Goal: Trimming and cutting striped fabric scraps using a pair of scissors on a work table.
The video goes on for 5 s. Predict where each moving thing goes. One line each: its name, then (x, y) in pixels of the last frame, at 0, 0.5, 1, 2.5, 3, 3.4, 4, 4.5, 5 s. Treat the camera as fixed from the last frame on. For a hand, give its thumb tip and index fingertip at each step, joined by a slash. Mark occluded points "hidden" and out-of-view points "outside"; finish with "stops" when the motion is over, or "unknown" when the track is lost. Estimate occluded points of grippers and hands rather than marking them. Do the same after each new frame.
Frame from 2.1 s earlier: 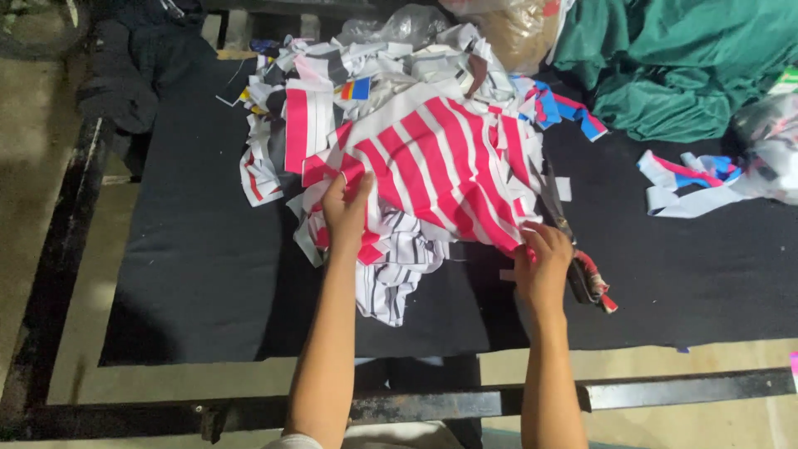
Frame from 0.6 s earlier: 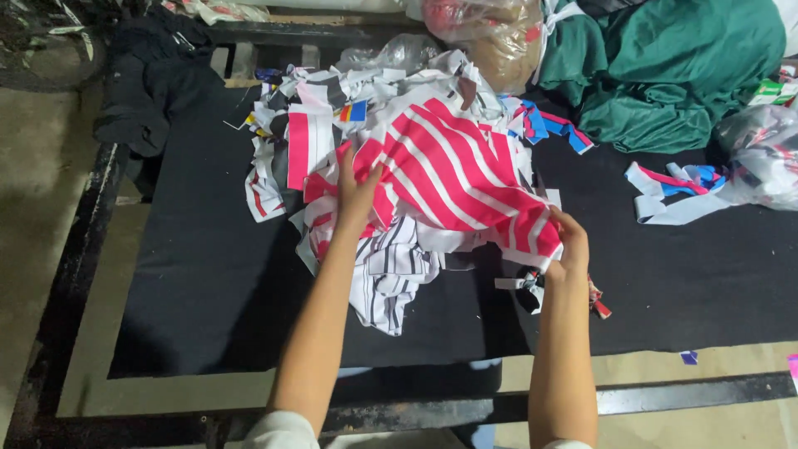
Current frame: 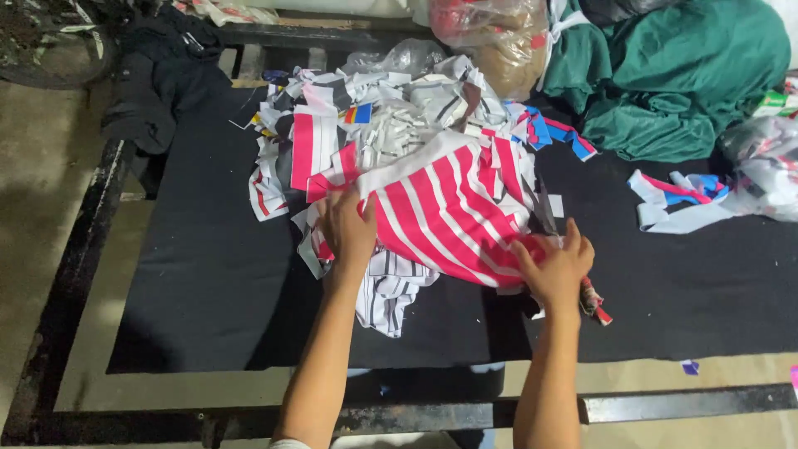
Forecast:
pink and white striped fabric: (443, 212) (498, 258) (480, 256) (447, 177) (448, 178) (442, 180) stops
left hand: (373, 198)/(365, 194) (461, 308)/(449, 308) (405, 231)/(407, 206) (399, 221)/(402, 206) (429, 245)/(433, 220) (425, 255)/(429, 238) (417, 174)/(396, 194) (387, 189)/(384, 195) (390, 198)/(379, 194)
right hand: (513, 247)/(532, 240) (451, 284)/(456, 255) (580, 246)/(597, 238) (555, 252)/(562, 248) (560, 287)/(579, 273) (568, 279)/(576, 274) (540, 294)/(563, 273) (543, 276)/(547, 271) (536, 245)/(532, 261)

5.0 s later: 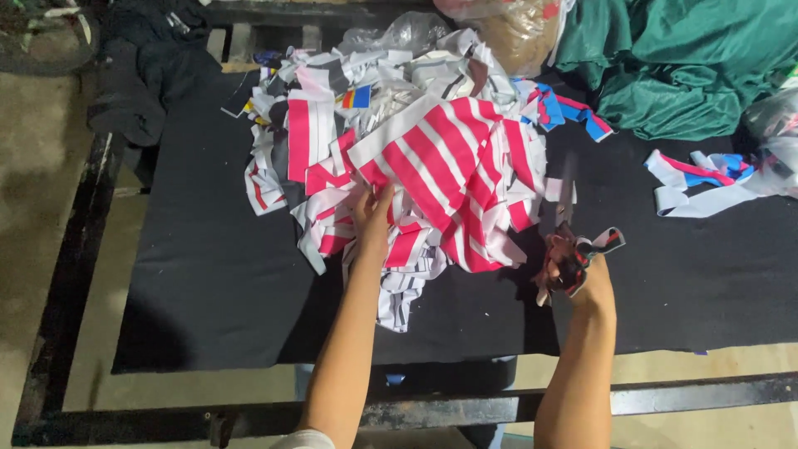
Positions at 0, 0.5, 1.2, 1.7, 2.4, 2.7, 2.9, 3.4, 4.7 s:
large tailor's scissors: (564, 231) (511, 235) (434, 267) (422, 257) stops
left hand: (392, 192)/(381, 187) (379, 189)/(370, 183) (371, 189)/(364, 182) (376, 187)/(359, 192) (376, 188)/(360, 186) (366, 190)/(353, 182) (365, 189)/(352, 180) (359, 191)/(353, 180) (353, 194)/(348, 181)
right hand: (547, 239)/(542, 255) (484, 253)/(484, 244) (447, 312)/(441, 310) (428, 286)/(428, 291) (424, 283)/(428, 287) (422, 287)/(422, 290) (423, 287)/(421, 289) (427, 289)/(421, 292) (420, 290)/(414, 290)

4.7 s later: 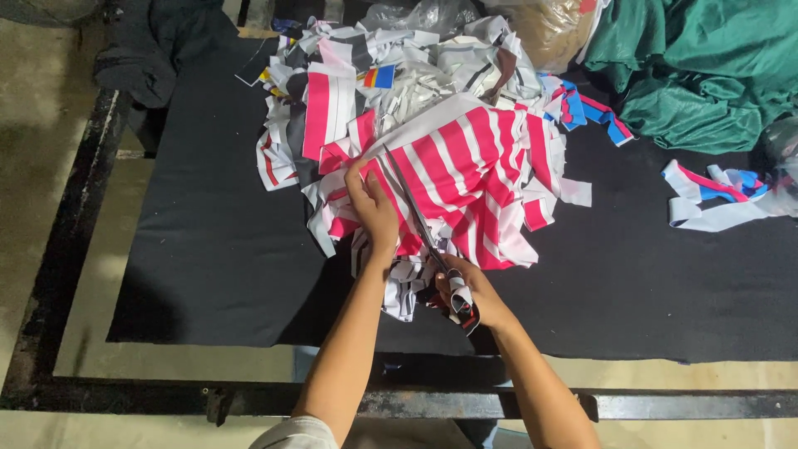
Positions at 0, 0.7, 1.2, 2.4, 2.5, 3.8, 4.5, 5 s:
large tailor's scissors: (430, 247) (432, 249) (432, 249) (434, 250) (434, 249) (424, 227) stops
right hand: (432, 280)/(426, 279) (435, 274)/(430, 277) (435, 274)/(440, 282) (435, 276)/(435, 281) (435, 275)/(436, 282) (431, 248)/(431, 257) (429, 251)/(425, 248) (428, 246)/(425, 249)

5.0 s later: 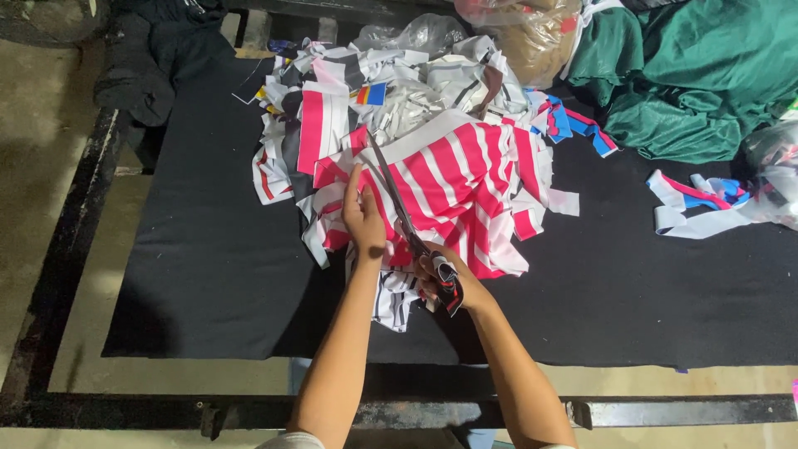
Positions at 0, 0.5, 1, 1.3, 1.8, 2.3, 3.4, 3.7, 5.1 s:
right hand: (419, 257)/(417, 259) (416, 265)/(415, 260) (416, 254)/(410, 260) (416, 254)/(413, 265) (410, 260)/(417, 276) (412, 260)/(417, 277) (413, 261)/(420, 274) (415, 264)/(413, 272) (401, 234)/(405, 246)

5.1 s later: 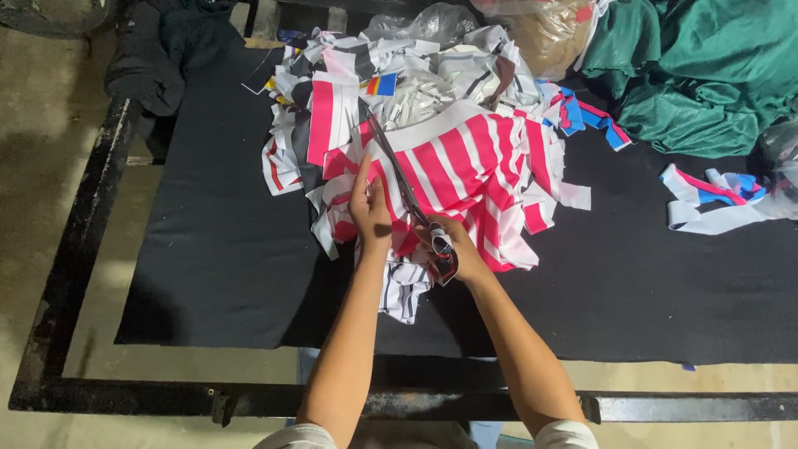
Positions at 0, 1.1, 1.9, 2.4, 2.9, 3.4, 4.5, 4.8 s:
large tailor's scissors: (416, 213) (488, 209) (489, 200) stops
pink and white fabric strip: hidden (418, 204) (494, 241) (487, 249) (480, 247) (495, 252) (479, 255) (490, 253)
left hand: (377, 176)/(366, 154) (426, 195)/(429, 172) (479, 272)/(485, 239) (495, 238)/(489, 246) (493, 233)/(474, 194) (487, 269)/(486, 245) (503, 252)/(466, 261) (504, 257)/(503, 258)
right hand: (413, 225)/(416, 237) (490, 261)/(504, 223) (521, 236)/(528, 237) (547, 236)/(551, 231) (482, 250)/(490, 242) (536, 240)/(519, 255) (519, 237)/(515, 230) (514, 253)/(502, 240)

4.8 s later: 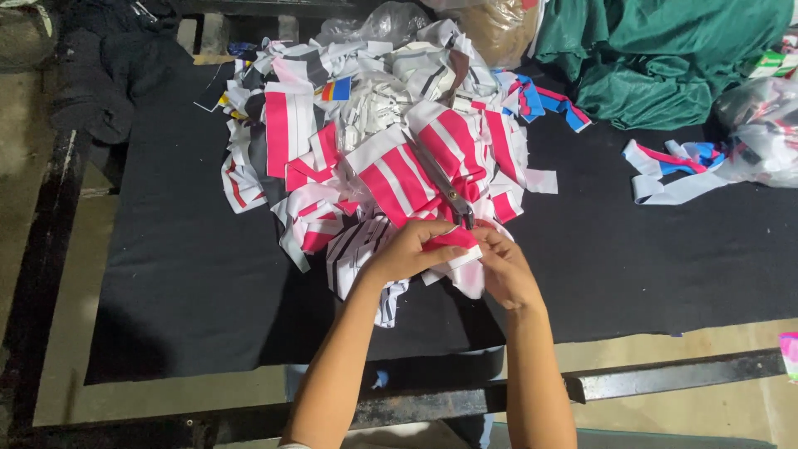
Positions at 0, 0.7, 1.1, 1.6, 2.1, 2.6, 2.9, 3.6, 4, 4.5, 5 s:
pink and white fabric strip: (456, 248) (480, 233) (514, 156) (560, 79) (513, 182) (509, 147) (542, 109) (523, 146) (499, 136) stops
left hand: (467, 252)/(467, 253) (427, 252)/(434, 226) (430, 227)/(431, 218) (413, 218)/(416, 213) (416, 216)/(419, 210) (409, 210)/(413, 204) (406, 209)/(411, 202) (406, 208)/(409, 203) (402, 206)/(404, 199) (389, 207)/(375, 188) (394, 212)/(383, 206)
right hand: (482, 246)/(470, 234) (546, 222)/(563, 210) (585, 89)/(600, 78) (605, 58)/(594, 64) (529, 168)/(518, 166) (521, 118)/(520, 109) (569, 44)/(588, 74) (532, 114)/(540, 114) (514, 168)/(519, 171) (445, 249)/(472, 218) (455, 242)/(481, 219)

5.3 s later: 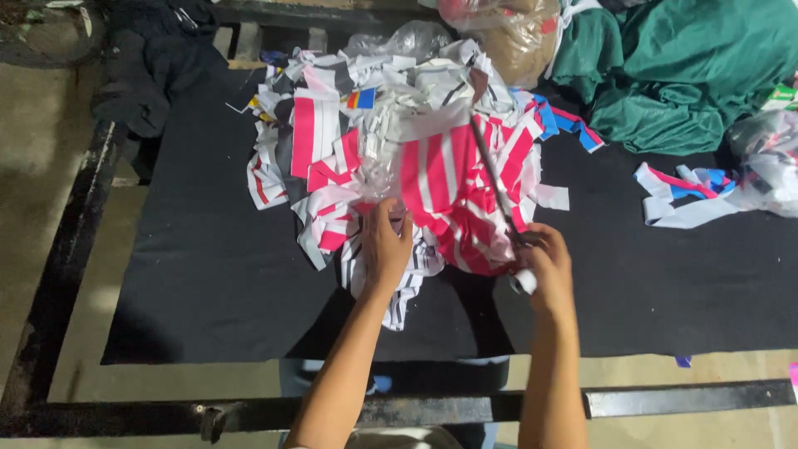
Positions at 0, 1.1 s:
pink and white striped fabric: (455, 193) (465, 225)
large tailor's scissors: (506, 210) (494, 300)
left hand: (409, 217)/(396, 204) (425, 225)/(420, 225)
right hand: (522, 256)/(528, 231) (534, 337)/(541, 316)

